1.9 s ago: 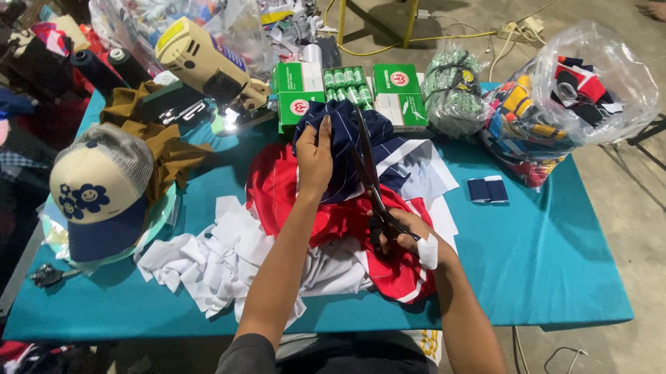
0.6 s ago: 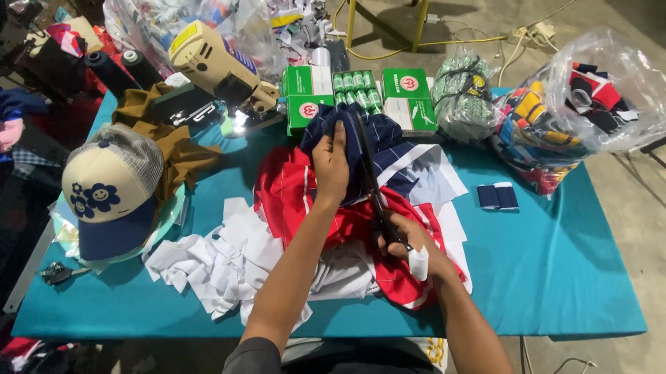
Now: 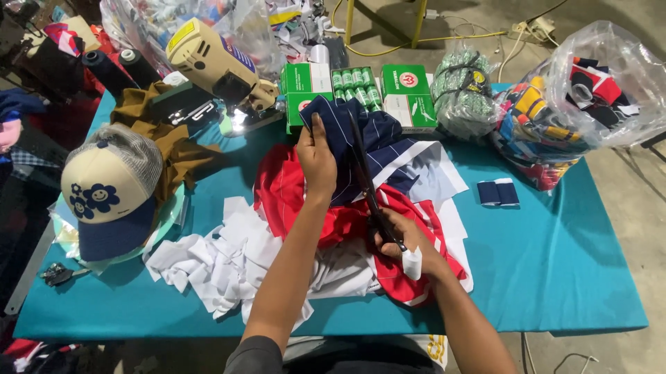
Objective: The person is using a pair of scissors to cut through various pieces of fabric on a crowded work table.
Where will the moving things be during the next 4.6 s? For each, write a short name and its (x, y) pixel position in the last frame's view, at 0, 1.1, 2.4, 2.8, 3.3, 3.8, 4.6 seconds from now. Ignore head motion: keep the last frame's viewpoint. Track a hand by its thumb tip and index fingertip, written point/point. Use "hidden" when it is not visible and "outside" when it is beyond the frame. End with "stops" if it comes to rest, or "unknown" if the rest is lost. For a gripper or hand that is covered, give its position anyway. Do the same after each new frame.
left hand: (316, 125)/(333, 137) (338, 129)/(352, 145) (335, 128)/(346, 146) (336, 125)/(346, 144) (336, 127)/(348, 144) (337, 124)/(348, 142) (340, 131)/(353, 145)
right hand: (380, 248)/(369, 217) (372, 237)/(378, 231) (369, 234)/(375, 230) (370, 233)/(372, 225) (372, 230)/(373, 222) (372, 230)/(374, 217) (374, 238)/(374, 226)

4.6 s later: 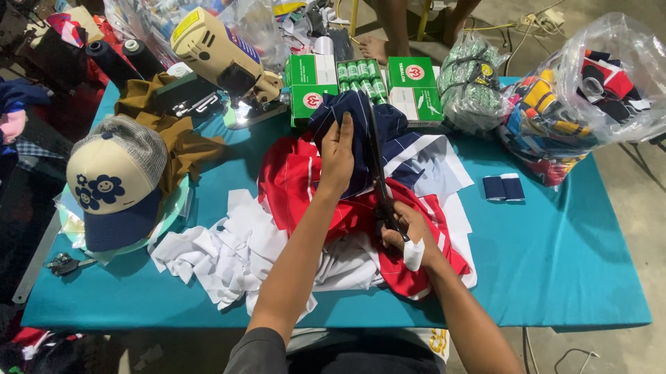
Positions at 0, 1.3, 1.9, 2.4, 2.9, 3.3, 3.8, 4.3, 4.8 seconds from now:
large black scissors: (381, 189) (386, 183) (394, 202) (403, 194) (423, 180) (418, 181) (412, 186) stops
navy pinstriped fabric: (363, 139) (368, 138) (347, 141) (349, 145) (361, 148) (360, 147) stops
left hand: (344, 125)/(356, 139) (362, 128)/(373, 146) (280, 111)/(299, 99) (277, 119)/(284, 127) (351, 135)/(342, 154) (352, 143)/(336, 160) (338, 122)/(328, 152) (347, 131)/(345, 136) (329, 136)/(334, 132)
right hand: (378, 233)/(377, 221) (380, 219)/(382, 222) (415, 231)/(400, 223) (423, 222)/(405, 219) (443, 212)/(425, 213) (429, 211)/(423, 217) (427, 200)/(419, 219) stops

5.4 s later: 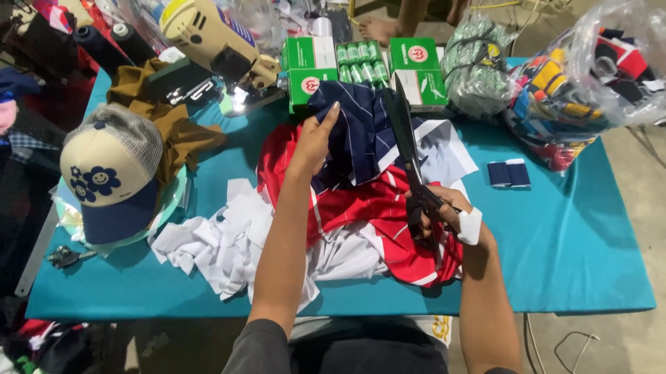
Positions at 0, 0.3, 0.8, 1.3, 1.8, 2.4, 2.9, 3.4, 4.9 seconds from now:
large black scissors: (413, 177) (402, 216) (387, 236) (385, 207) (382, 182) (381, 187) stops
left hand: (337, 106)/(345, 109) (338, 107)/(324, 132) (362, 125)/(360, 110) (370, 143)/(364, 110) (372, 135)/(360, 113) (364, 127)/(356, 98) (362, 132)/(356, 96) (358, 138)/(351, 97) (357, 141)/(349, 98)
right hand: (437, 209)/(412, 207) (438, 260)/(397, 242) (407, 290)/(383, 265) (387, 254)/(376, 241) (383, 225)/(377, 213) (382, 234)/(376, 208) (376, 237)/(376, 204) (373, 232)/(376, 199) (372, 222)/(374, 205)

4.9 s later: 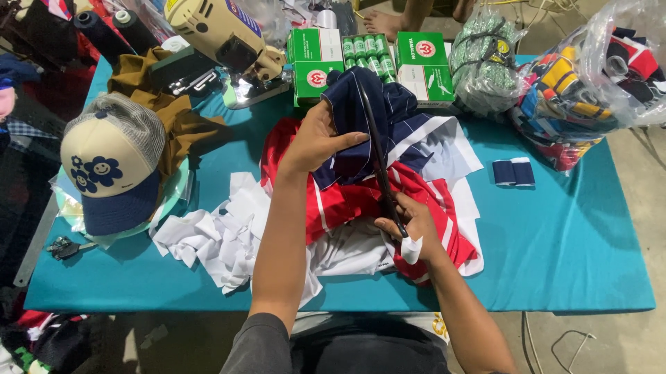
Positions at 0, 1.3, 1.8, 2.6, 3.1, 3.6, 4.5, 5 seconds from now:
large black scissors: (383, 183) (416, 144) (415, 146) (388, 226) (379, 224) (376, 221) (376, 180) (378, 179)
navy pinstriped fabric: (367, 123) (361, 130) (361, 134) (365, 131) (366, 131) (369, 131) stops
left hand: (363, 135)/(356, 91) (346, 99)/(354, 96) (342, 95)/(347, 98) (332, 92)/(322, 119) (335, 92)/(317, 120) (343, 92)/(343, 116) (346, 94)/(346, 95) (353, 105)/(353, 105)
right hand: (376, 217)/(378, 200) (403, 178)/(413, 161) (403, 182)/(414, 164) (410, 282)/(395, 253) (390, 281)/(380, 255) (383, 268)/(370, 237) (379, 225)/(376, 193) (376, 223)/(374, 196)

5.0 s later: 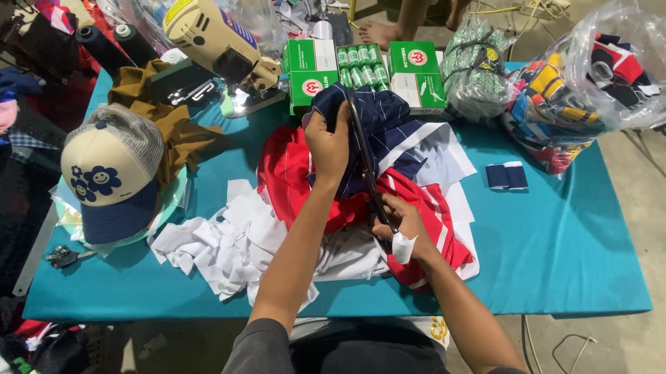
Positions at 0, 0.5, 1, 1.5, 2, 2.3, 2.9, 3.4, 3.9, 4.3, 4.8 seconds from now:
large black scissors: (371, 185) (368, 188) (370, 187) (370, 188) (371, 188) (371, 188) (374, 188) (408, 210) (404, 209) (411, 211) (411, 211)
navy pinstriped fabric: (366, 136) (362, 137) (364, 136) (363, 137) (362, 136) (362, 137) (363, 137) (348, 135) (350, 135) (370, 142) (402, 138)
left hand: (345, 113)/(345, 113) (324, 109)/(336, 116) (324, 109)/(336, 119) (324, 108)/(336, 113) (325, 107)/(338, 117) (324, 106)/(338, 117) (326, 104)/(340, 119) (267, 93)/(282, 99) (312, 93)/(315, 86) (408, 173)/(414, 157) (374, 179)/(377, 151)
right hand: (369, 228)/(368, 201) (366, 230)/(367, 199) (367, 228)/(369, 207) (364, 223)/(368, 208) (365, 221)/(369, 209) (364, 221)/(368, 205) (367, 221)/(369, 203) (421, 255)/(423, 218) (425, 213)/(427, 185) (397, 153)/(400, 144) (465, 105)/(466, 99)

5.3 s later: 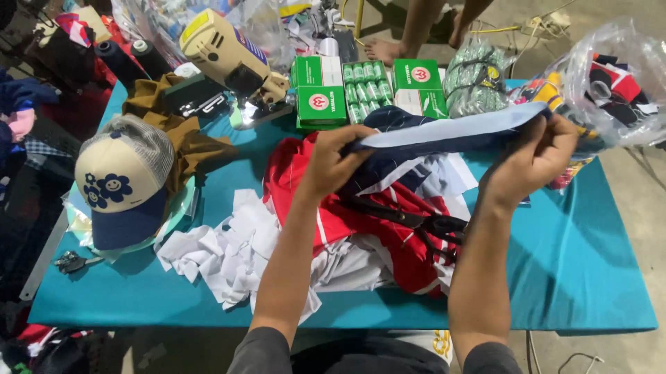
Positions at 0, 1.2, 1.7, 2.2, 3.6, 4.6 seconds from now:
large black scissors: (411, 220) (411, 220) (411, 220) (411, 220) (411, 220) (430, 228)
navy pinstriped fabric: (416, 145) (383, 157) (380, 170) (375, 175) (377, 180) (398, 161)
left hand: (374, 148)/(379, 137) (370, 153)/(372, 141) (378, 173)/(376, 150) (356, 181)/(362, 151) (325, 136)/(326, 110) (352, 139)/(344, 136)
right hand: (545, 117)/(543, 118) (422, 169)/(401, 148) (396, 185)/(395, 180) (393, 182)/(391, 177) (436, 192)/(432, 181) (440, 253)/(446, 234)

